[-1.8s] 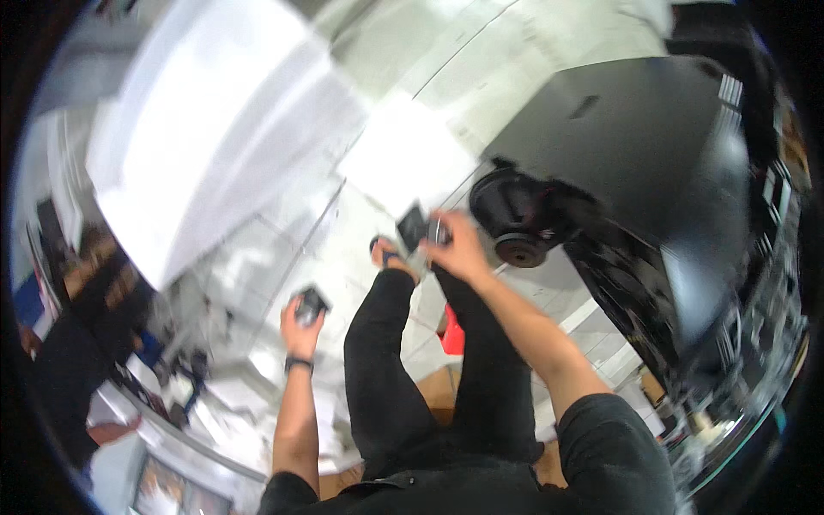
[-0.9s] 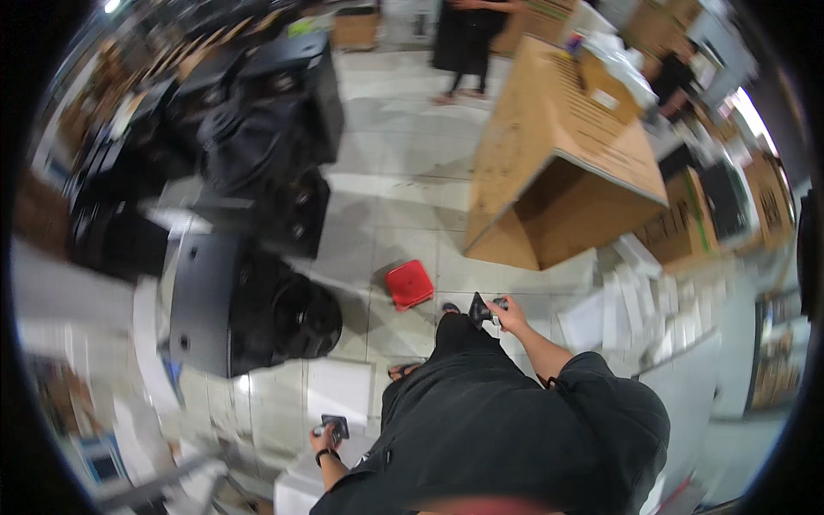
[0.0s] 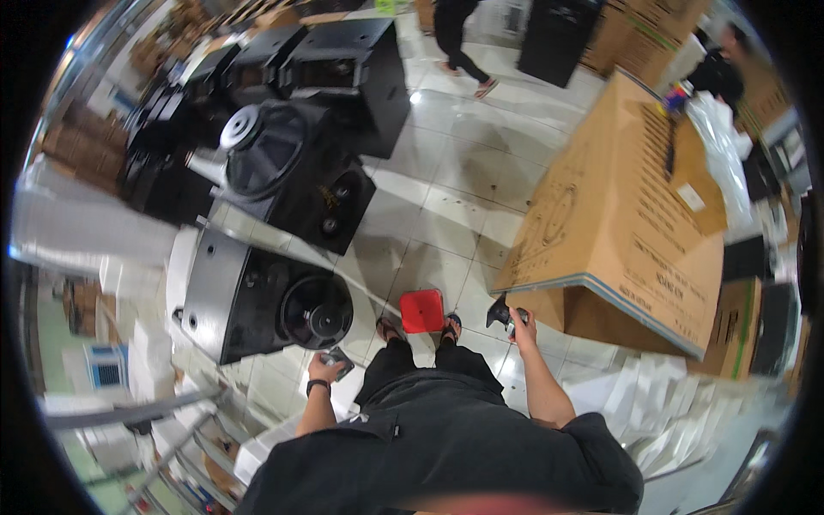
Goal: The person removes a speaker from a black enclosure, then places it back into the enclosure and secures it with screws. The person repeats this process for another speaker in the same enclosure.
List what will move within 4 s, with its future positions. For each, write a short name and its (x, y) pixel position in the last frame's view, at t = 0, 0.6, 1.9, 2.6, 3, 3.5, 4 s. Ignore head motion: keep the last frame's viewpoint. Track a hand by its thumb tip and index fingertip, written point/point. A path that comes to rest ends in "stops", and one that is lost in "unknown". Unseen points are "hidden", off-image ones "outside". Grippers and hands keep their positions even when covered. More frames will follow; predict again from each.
small horn tweeter with silver magnet: (336, 362) (323, 346) (267, 274) (217, 289) (212, 288) stops
small horn tweeter with silver magnet: (505, 314) (500, 319) (463, 174) (233, 235) (217, 260) stops
left hand: (343, 366)/(326, 356) (329, 348)/(315, 341) (276, 269)/(260, 272) (223, 289)/(211, 291) (215, 281)/(203, 295) (327, 264)/(332, 282) (359, 235)/(358, 245)
right hand: (512, 309)/(519, 310) (506, 311)/(517, 317) (467, 158)/(475, 169) (240, 238)/(231, 224) (222, 267)/(214, 251) (318, 225)/(319, 220) (440, 170)/(448, 169)

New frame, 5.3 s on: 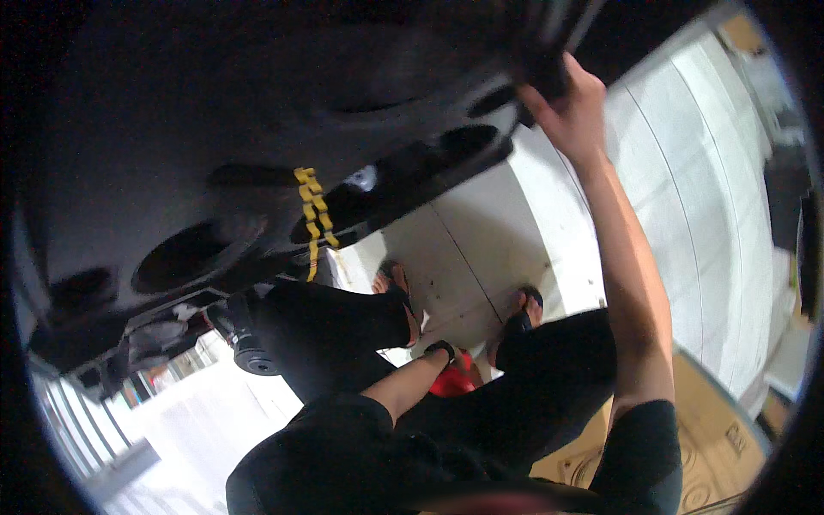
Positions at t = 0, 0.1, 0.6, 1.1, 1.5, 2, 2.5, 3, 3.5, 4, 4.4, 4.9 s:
large black woofer with red wire: (250, 335) (250, 335) (250, 335) (250, 335) (250, 335) (250, 335) (250, 335) (310, 339) (304, 347) (308, 333) (309, 333) (286, 331)
small red plastic stool: (453, 377) (459, 366) (464, 351) (464, 351) (464, 351) (464, 351) hidden hidden hidden hidden hidden hidden
left hand: (469, 362)/(460, 359) (474, 352)/(466, 349) (475, 300)/(473, 286) unknown
right hand: (519, 87)/(530, 45) (522, 84)/(530, 46) (522, 66)/(535, 40) (593, 246)/(611, 247) (594, 284)/(607, 266) (593, 290)/(601, 280) (627, 298)/(633, 263) (552, 273)/(550, 235) (250, 382)/(266, 355) (302, 351)/(309, 326) (293, 342)/(306, 330) (287, 362)/(295, 331)

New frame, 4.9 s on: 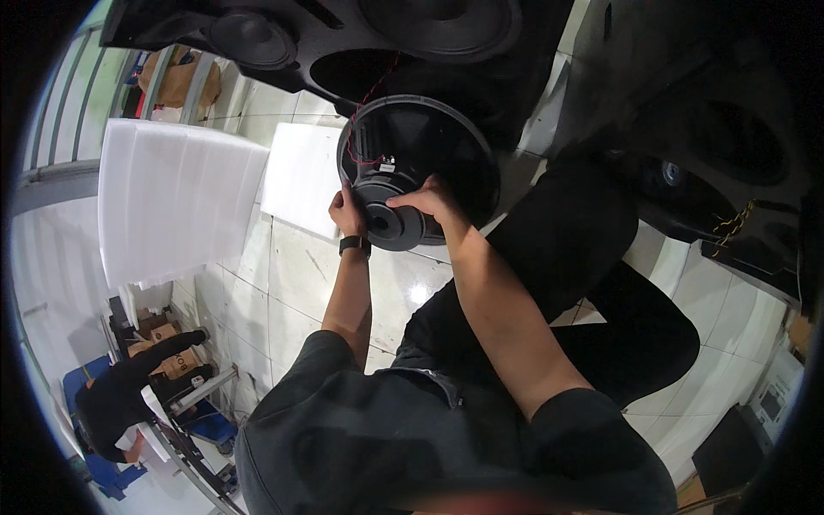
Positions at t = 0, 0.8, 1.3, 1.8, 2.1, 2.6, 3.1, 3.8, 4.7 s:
large black woofer with red wire: (411, 176) (407, 134) (405, 127) (401, 124) (403, 127) (409, 127) stops
left hand: (344, 181)/(356, 197) (336, 156)/(347, 167) (332, 154)/(345, 163) (338, 157)/(355, 167) (339, 155)/(356, 165) (341, 148)/(356, 157) (340, 152)/(352, 164) (342, 147)/(355, 158) (347, 144)/(357, 154)
right hand: (392, 207)/(420, 185) (382, 189)/(426, 150) (381, 187)/(428, 145) (396, 184)/(431, 137) (396, 184)/(429, 141) (395, 176)/(434, 141) (388, 179)/(426, 143) (383, 167)/(426, 140) (392, 169)/(432, 149)

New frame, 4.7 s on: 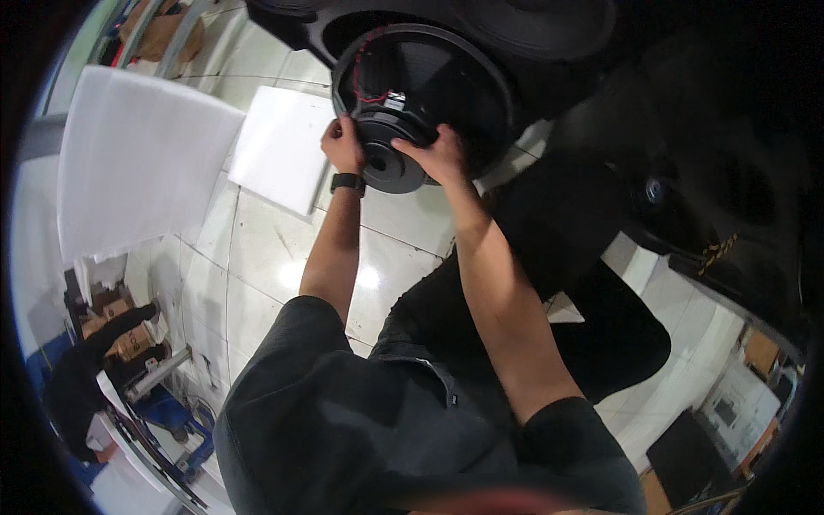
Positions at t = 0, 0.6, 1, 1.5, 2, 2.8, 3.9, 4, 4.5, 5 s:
large black woofer with red wire: (415, 109) (414, 111) (415, 111) (416, 111) (416, 108) (417, 117) (407, 125) (406, 128) (385, 166) (383, 167)
left hand: (344, 113)/(351, 125) (341, 121)/(347, 124) (335, 124)/(339, 123) (349, 125)/(333, 121) (373, 129)/(341, 117) (377, 131)/(372, 96) (377, 94)/(349, 91) (373, 100)/(349, 96) (339, 151)/(318, 135) (333, 167)/(316, 150)
right hand: (394, 146)/(435, 130) (400, 139)/(428, 130) (398, 140)/(434, 125) (398, 141)/(428, 127) (407, 204)/(419, 154) (472, 172)/(497, 146) (420, 114)/(440, 114) (414, 123)/(436, 120) (384, 181)/(400, 177) (379, 210)/(397, 202)

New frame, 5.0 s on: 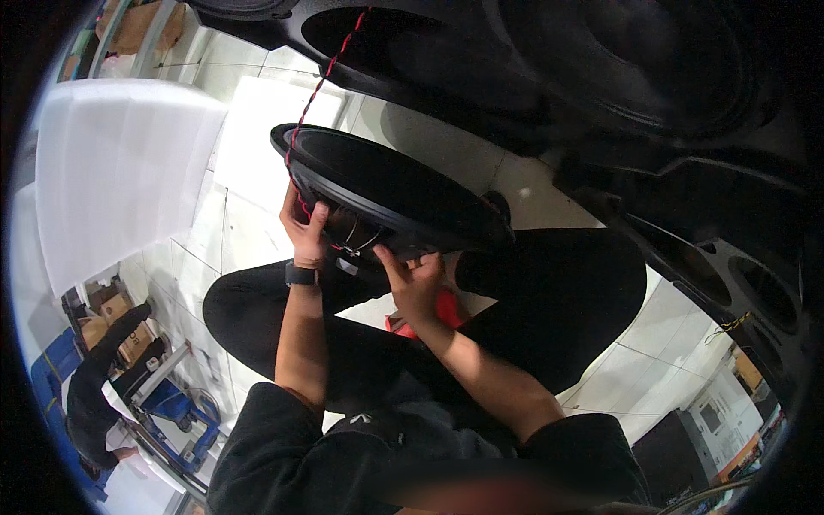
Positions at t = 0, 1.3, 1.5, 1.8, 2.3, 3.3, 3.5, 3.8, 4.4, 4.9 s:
large black woofer with red wire: (384, 200) (398, 167) (403, 155) (403, 158) (412, 156) (407, 156) (407, 151) (409, 153) (366, 144) (337, 169)
square white foam sheet: (264, 135) (264, 135) (264, 135) (264, 135) (268, 169) (306, 190) (298, 186) stops
left hand: (324, 203)/(303, 174) (362, 143)/(323, 135) (370, 127)/(332, 119) (377, 119)/(345, 113) (296, 155)/(299, 161) (346, 165)/(350, 166) (329, 162)/(347, 157) (339, 171)/(349, 158) (308, 171)/(299, 157) (267, 191)/(267, 171)
right hand: (379, 254)/(399, 242) (429, 182)/(442, 171) (437, 163)/(451, 152) (445, 147)/(477, 143) (449, 149)/(488, 155) (450, 151)/(474, 149) (447, 147)/(482, 147) (444, 145)/(484, 149) (435, 144)/(443, 133) (409, 160)/(429, 141)

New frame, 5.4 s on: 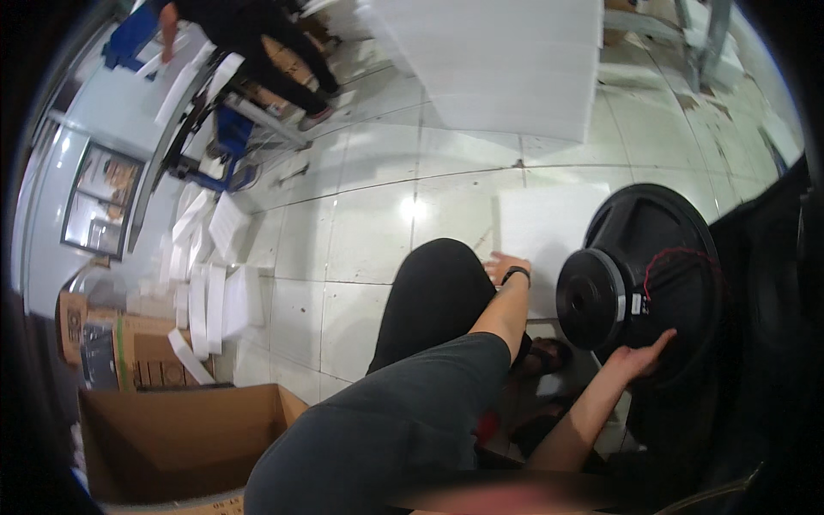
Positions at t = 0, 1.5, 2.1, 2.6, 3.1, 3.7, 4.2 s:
large black woofer with red wire: (637, 282) (623, 262) (616, 274) (621, 292) (624, 295) (640, 301) (658, 298)
square white foam sheet: (543, 241) (540, 249) (529, 291) (531, 315) (542, 308) (599, 320) (599, 320)
left hand: (528, 261)/(495, 255) (541, 307)/(509, 286) (539, 341)/(511, 320) (533, 350)/(526, 337) (540, 345)/(540, 331) (569, 257)/(578, 268) (609, 252)/(608, 267)
right hand: (676, 325)/(668, 339) (662, 290)/(665, 298) (641, 271)/(649, 280) (634, 275)/(649, 282) (625, 282)/(637, 289) (655, 299)/(657, 310) (684, 306)/(676, 326)

